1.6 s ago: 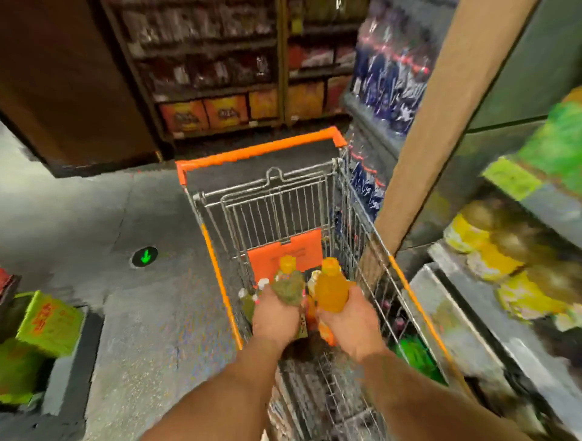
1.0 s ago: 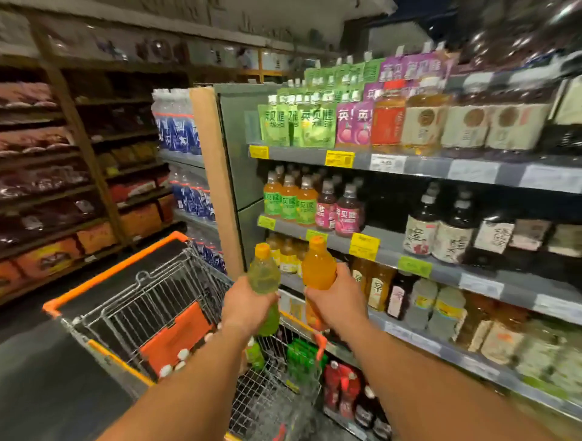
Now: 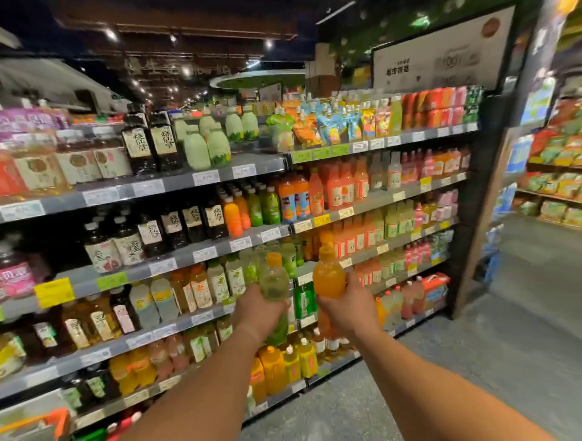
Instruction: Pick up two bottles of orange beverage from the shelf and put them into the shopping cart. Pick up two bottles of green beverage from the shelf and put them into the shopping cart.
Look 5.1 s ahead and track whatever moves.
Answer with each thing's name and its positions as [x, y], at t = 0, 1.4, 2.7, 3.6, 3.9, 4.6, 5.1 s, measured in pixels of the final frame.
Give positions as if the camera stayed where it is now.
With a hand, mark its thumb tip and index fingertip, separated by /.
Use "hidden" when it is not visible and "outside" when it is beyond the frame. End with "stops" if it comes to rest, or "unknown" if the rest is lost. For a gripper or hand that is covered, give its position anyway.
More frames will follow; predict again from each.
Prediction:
pale green drink bottle with yellow cap: [275, 296] [319, 245] [307, 243] [308, 245] [308, 245] hidden hidden
orange drink bottle with yellow cap: [329, 288] [333, 248] [315, 244] [316, 247] [316, 247] hidden hidden
left hand: [290, 299]/[274, 292] [323, 254]/[314, 252] [309, 247]/[301, 253] [302, 258]/[292, 258] [274, 263]/[262, 263] outside outside
right hand: [319, 297]/[338, 281] [331, 255]/[335, 244] [313, 250]/[321, 244] [320, 248]/[324, 247] [297, 250]/[301, 249] [161, 391]/[157, 379] [42, 423]/[49, 408]

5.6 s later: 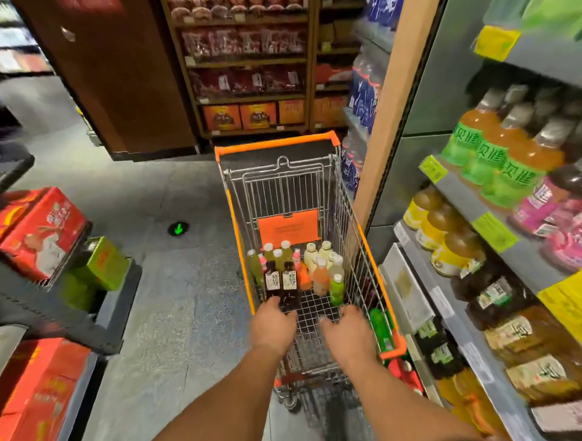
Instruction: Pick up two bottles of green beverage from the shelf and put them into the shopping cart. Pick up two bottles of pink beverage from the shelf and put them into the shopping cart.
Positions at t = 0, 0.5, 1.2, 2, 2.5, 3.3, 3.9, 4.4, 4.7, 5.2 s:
dark grass jelly drink bottle: [273, 281] [273, 281] [273, 281] [275, 282] [279, 261] [354, 278] hidden hidden hidden hidden
dark grass jelly drink bottle: [289, 283] [289, 283] [289, 283] [292, 283] [299, 264] [405, 323] hidden hidden hidden hidden
left hand: [294, 308]/[278, 297] [279, 267]/[268, 263] [279, 271]/[272, 272] [283, 287]/[270, 282] [287, 266]/[274, 256] [350, 309]/[359, 266] unknown
right hand: [322, 315]/[341, 310] [304, 271]/[317, 272] [294, 279]/[305, 281] [289, 290]/[296, 285] [296, 271]/[302, 260] [382, 331]/[426, 320] unknown

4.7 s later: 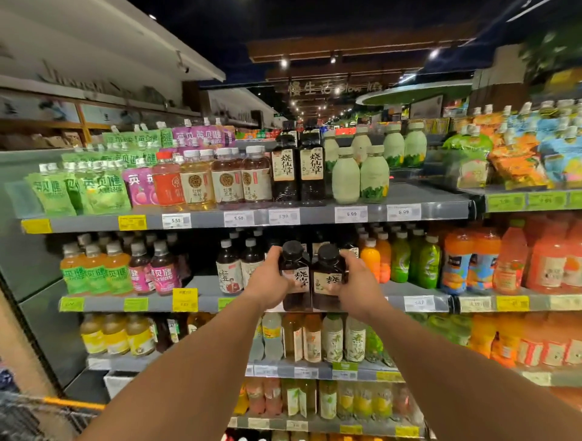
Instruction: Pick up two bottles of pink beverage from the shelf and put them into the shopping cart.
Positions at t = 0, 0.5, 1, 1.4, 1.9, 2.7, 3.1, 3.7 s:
dark grass jelly drink bottle: [295, 275] [297, 264] stops
dark grass jelly drink bottle: [328, 277] [326, 265] [322, 261] stops
left hand: [294, 279]/[291, 255] [294, 267]/[289, 243] [291, 264]/[291, 248] [293, 260]/[286, 243] [290, 270]/[284, 250] outside outside outside
right hand: [330, 287]/[335, 251] [333, 273]/[330, 252] [333, 266]/[335, 245] [328, 261]/[337, 249] [327, 277]/[333, 274] outside outside outside

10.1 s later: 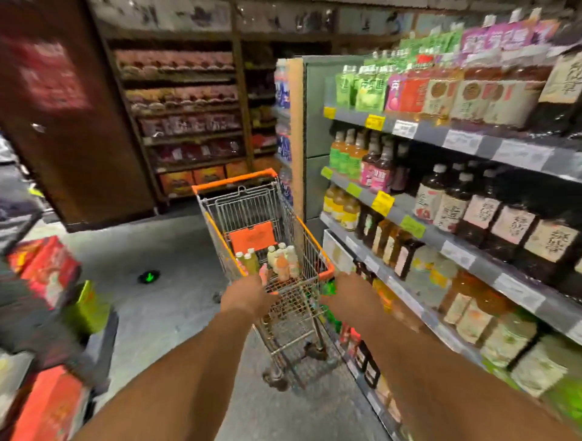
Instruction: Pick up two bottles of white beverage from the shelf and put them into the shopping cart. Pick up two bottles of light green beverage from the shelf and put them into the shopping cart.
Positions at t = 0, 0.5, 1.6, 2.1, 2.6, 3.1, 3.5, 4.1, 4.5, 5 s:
pink drink bottle with sport cap: hidden [242, 270] [242, 270] [242, 268] [240, 270] [241, 229] [241, 172] [301, 136] [365, 167] outside
pink drink bottle with sport cap: [264, 274] [264, 274] [264, 274] [262, 270] [262, 270] [261, 226] [274, 173] [353, 146] [448, 200] hidden
left hand: [276, 291]/[264, 287] [259, 268]/[253, 264] [256, 249]/[250, 253] [248, 271]/[246, 273] [245, 272]/[242, 275] [246, 230]/[241, 234] [245, 179]/[240, 179] [305, 152]/[303, 153] [378, 180]/[370, 182] outside/[564, 416]
right hand: [321, 294]/[334, 288] [278, 264]/[293, 262] [265, 248]/[273, 250] [260, 271]/[264, 272] [259, 270]/[265, 272] [255, 228]/[261, 227] [265, 175]/[276, 176] [334, 149]/[358, 150] [419, 196]/[444, 206] unknown

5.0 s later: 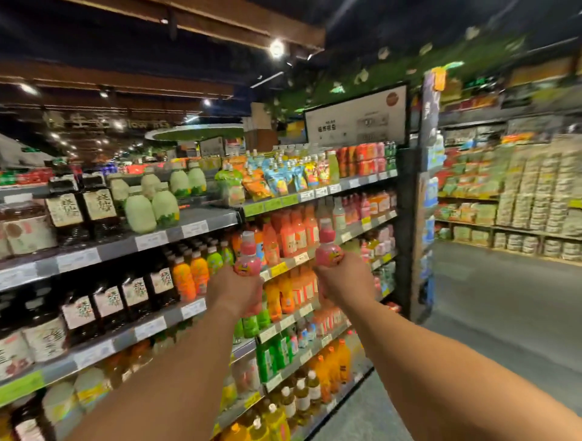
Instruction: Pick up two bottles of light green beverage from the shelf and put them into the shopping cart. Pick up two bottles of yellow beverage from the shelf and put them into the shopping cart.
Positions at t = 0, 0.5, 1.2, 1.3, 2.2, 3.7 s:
pink drink bottle with sport cap: [248, 268] [356, 233] [365, 202] [366, 200] [358, 205] hidden
pink drink bottle with sport cap: [328, 256] [417, 227] [392, 202] [389, 199] [365, 201] hidden
left hand: [254, 279]/[250, 286] [363, 240]/[352, 239] [369, 208]/[362, 208] [371, 207]/[364, 206] [360, 207]/[353, 211] [313, 251]/[302, 258]
right hand: [315, 264]/[331, 266] [405, 234]/[417, 235] [383, 208]/[391, 208] [382, 206]/[387, 204] [361, 206]/[362, 205] [325, 240]/[322, 239]

